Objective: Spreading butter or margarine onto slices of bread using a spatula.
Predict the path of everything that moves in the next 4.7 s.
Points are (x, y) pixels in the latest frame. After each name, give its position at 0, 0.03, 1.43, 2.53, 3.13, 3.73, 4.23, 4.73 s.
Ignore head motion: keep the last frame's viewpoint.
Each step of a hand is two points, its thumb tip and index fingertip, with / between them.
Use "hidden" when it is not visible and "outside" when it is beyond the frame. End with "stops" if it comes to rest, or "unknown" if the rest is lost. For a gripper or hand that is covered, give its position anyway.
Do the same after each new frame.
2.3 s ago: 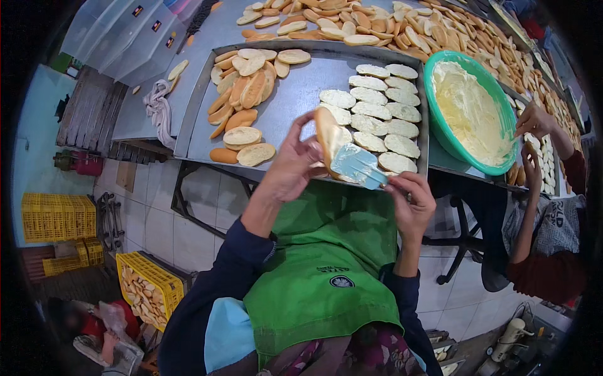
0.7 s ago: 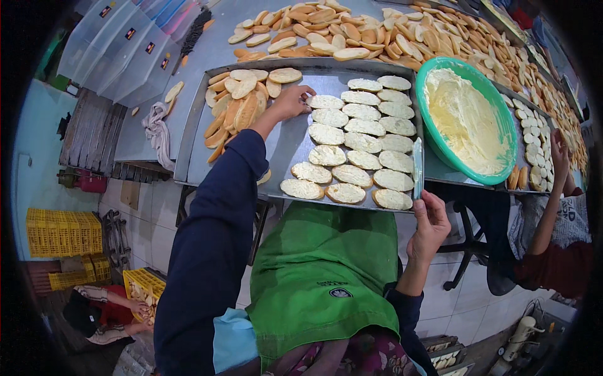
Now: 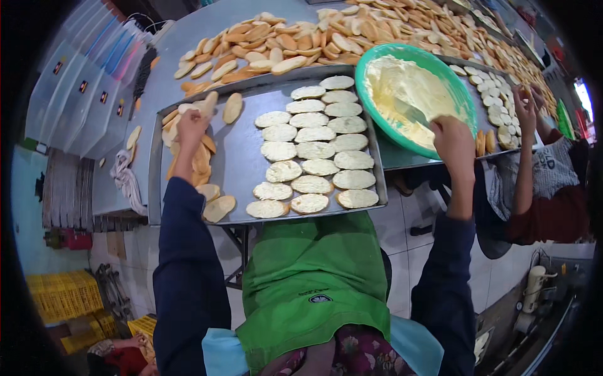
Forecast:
light blue spatula: (415, 115) (416, 113) (331, 177) (394, 155) (401, 156) (426, 147) (406, 114) (400, 143)
oval bread slice: (207, 104) (207, 100) (268, 179) (262, 106) (291, 86) (308, 84) stops
oval bread slice: (233, 107) (233, 107) (233, 107) (233, 107) (233, 107) (227, 110) (222, 113) (259, 192)
left hand: (212, 117)/(203, 115) (208, 114)/(201, 114) (266, 187)/(264, 157) (261, 114)/(249, 94) (281, 96)/(274, 85) (257, 92)/(250, 86) (226, 106)/(222, 100) (248, 193)/(257, 168)
right hand: (436, 129)/(438, 126) (433, 122)/(436, 120) (358, 196)/(358, 186) (395, 189)/(400, 179) (404, 187)/(410, 177) (434, 180)/(433, 174) (421, 108)/(425, 107) (424, 153)/(419, 151)

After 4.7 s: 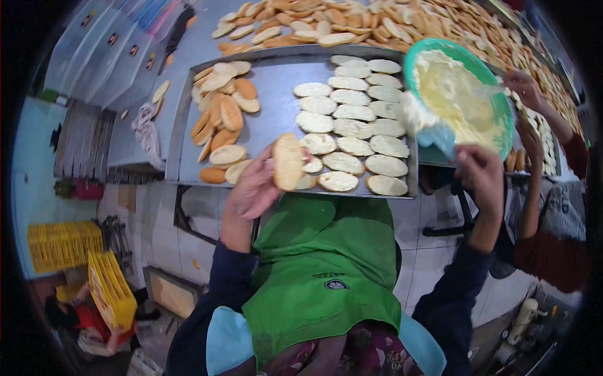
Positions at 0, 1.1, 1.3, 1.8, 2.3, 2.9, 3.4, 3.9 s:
light blue spatula: (437, 138) (347, 176) (348, 158) (401, 165) (411, 161) (411, 161) (413, 158) (412, 166)
oval bread slice: (287, 162) (324, 184) (325, 197) (264, 138) (291, 73) (315, 76) stops
left hand: (276, 162)/(288, 138) (310, 189)/(315, 155) (312, 204)/(320, 168) (261, 145)/(252, 116) (289, 77)/(279, 67) (303, 85)/(309, 70) (241, 83)/(233, 90) (231, 106)/(224, 101)
right hand: (459, 153)/(454, 150) (371, 193)/(375, 183) (379, 181)/(380, 174) (405, 193)/(407, 184) (410, 194)/(413, 186) (412, 195)/(415, 188) (415, 193)/(418, 185) (415, 202)/(418, 193)

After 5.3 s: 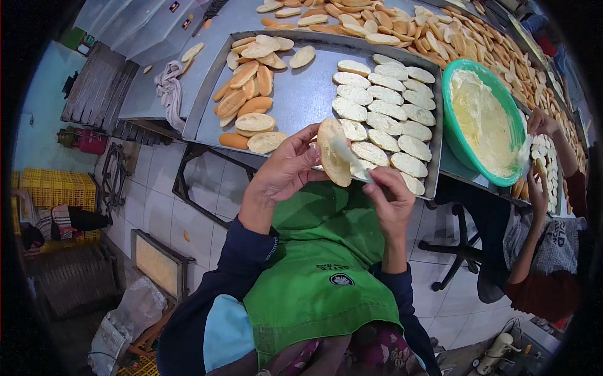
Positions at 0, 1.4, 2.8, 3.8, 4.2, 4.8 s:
light blue spatula: (352, 163) (380, 180) (368, 148) (368, 141) (372, 160) (410, 157)
oval bread slice: (334, 152) (343, 151) (337, 149) (339, 154) (321, 125) (324, 47)
left hand: (320, 145)/(330, 125) (322, 147)/(344, 122) (320, 136)/(336, 123) (325, 150)/(331, 124) (315, 137)/(302, 104) (318, 39)/(325, 46)
right hand: (365, 186)/(370, 173) (408, 202)/(405, 199) (395, 184)/(396, 172) (395, 180)/(395, 165) (403, 190)/(404, 176) (422, 193)/(430, 181)

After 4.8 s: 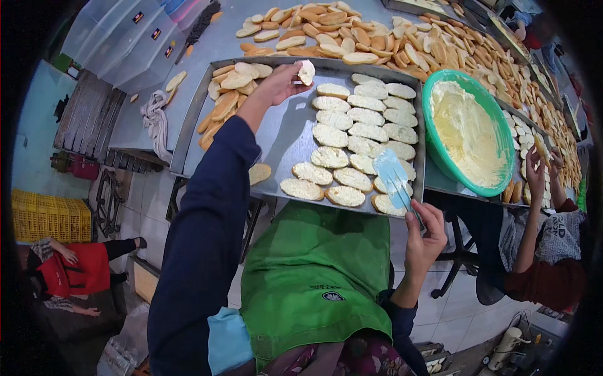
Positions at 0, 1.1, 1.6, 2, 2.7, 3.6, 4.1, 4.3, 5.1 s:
light blue spatula: (395, 180) (423, 174) (449, 123) (463, 121) (471, 159) (342, 177) (359, 180) (356, 203) (350, 221)
oval bread slice: (305, 72) (344, 78) stops
oval bread slice: (258, 174) (258, 174) (260, 170) (259, 171) (236, 154) (325, 171) (320, 172) (305, 163) (321, 182)
left hand: (300, 63)/(307, 70) (316, 79)/(314, 77) (252, 185)/(262, 163) (255, 179)/(259, 163) (224, 144)/(236, 141) (303, 174)/(316, 148) (309, 184)/(304, 134) (289, 167)/(296, 134) (303, 178)/(319, 147)
right hand: (408, 215)/(415, 203) (439, 207)/(446, 196) (468, 130)/(465, 126) (480, 134)/(477, 132) (483, 168)/(481, 167) (374, 206)/(373, 194) (390, 212)/(389, 199) (390, 220)/(388, 208) (385, 230)/(382, 228)

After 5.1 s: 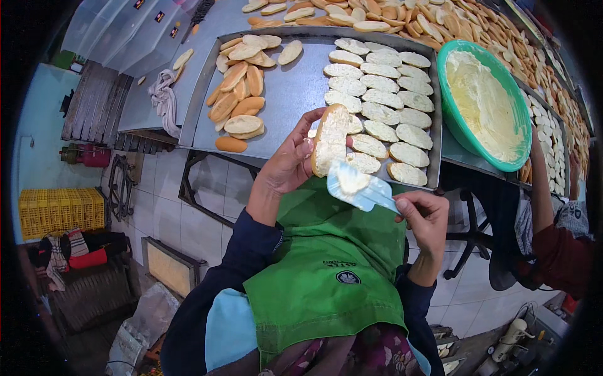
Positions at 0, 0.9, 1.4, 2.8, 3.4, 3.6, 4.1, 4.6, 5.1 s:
light blue spatula: (364, 189) (389, 173) (401, 166) (479, 101) (355, 148) (378, 145) (363, 153) (366, 176) (366, 166)
oval bread slice: (330, 140) (306, 140) (271, 145) stops
oval bread slice: (243, 124) (243, 124) (243, 124) (259, 128) (336, 136) (324, 128) (344, 147) (327, 144) (331, 142)
left hand: (312, 139)/(329, 111) (296, 135)/(300, 110) (259, 150)/(257, 132) (241, 130)/(255, 114) (314, 132)/(324, 110) (310, 136)/(310, 103) (331, 150)/(333, 115) (309, 147)/(322, 112) (325, 139)/(325, 117)
right hand: (400, 198)/(397, 196) (411, 194)/(413, 188) (421, 189)/(420, 186) (493, 110)/(492, 112) (386, 177)/(387, 162) (413, 173)/(414, 160) (395, 176)/(395, 164) (401, 193)/(397, 189) (401, 184)/(401, 179)

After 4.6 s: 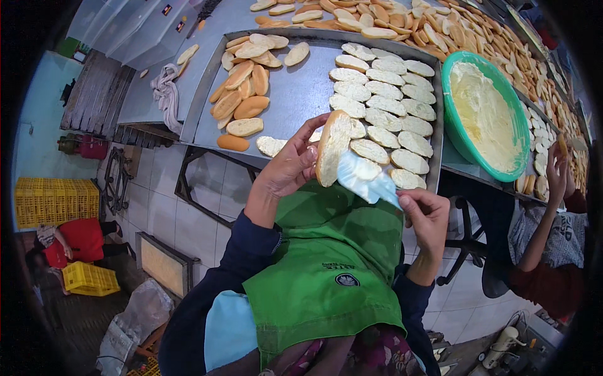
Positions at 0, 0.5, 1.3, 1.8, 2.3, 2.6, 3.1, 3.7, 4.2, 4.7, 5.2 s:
light blue spatula: (368, 180) (368, 170) (381, 135) (402, 145) (406, 148) (474, 130) (484, 101) (490, 108) (474, 125) (472, 128) (371, 151)
oval bread slice: (333, 148) (337, 146) (336, 153) (281, 120) (285, 129) stops
oval bread slice: (245, 127) (245, 127) (245, 127) (245, 127) (245, 127) (245, 127) (246, 111) (240, 111) (265, 120) (354, 110) (344, 134)
left hand: (315, 149)/(328, 115) (330, 142)/(331, 120) (319, 142)/(333, 128) (276, 114)/(283, 105) (281, 115)/(291, 111) (245, 127)/(249, 112) (234, 118)/(228, 107) (217, 125)/(208, 111) (223, 123)/(236, 112) (289, 128)/(310, 110) (304, 132)/(312, 108)
right hand: (402, 198)/(398, 194) (402, 189)/(402, 184) (407, 179)/(405, 161) (420, 182)/(422, 168) (422, 185)/(425, 172) (486, 172)/(488, 161) (501, 116)/(499, 115) (510, 118)/(507, 115) (488, 124)/(489, 124) (494, 155)/(488, 150) (404, 178)/(407, 166)

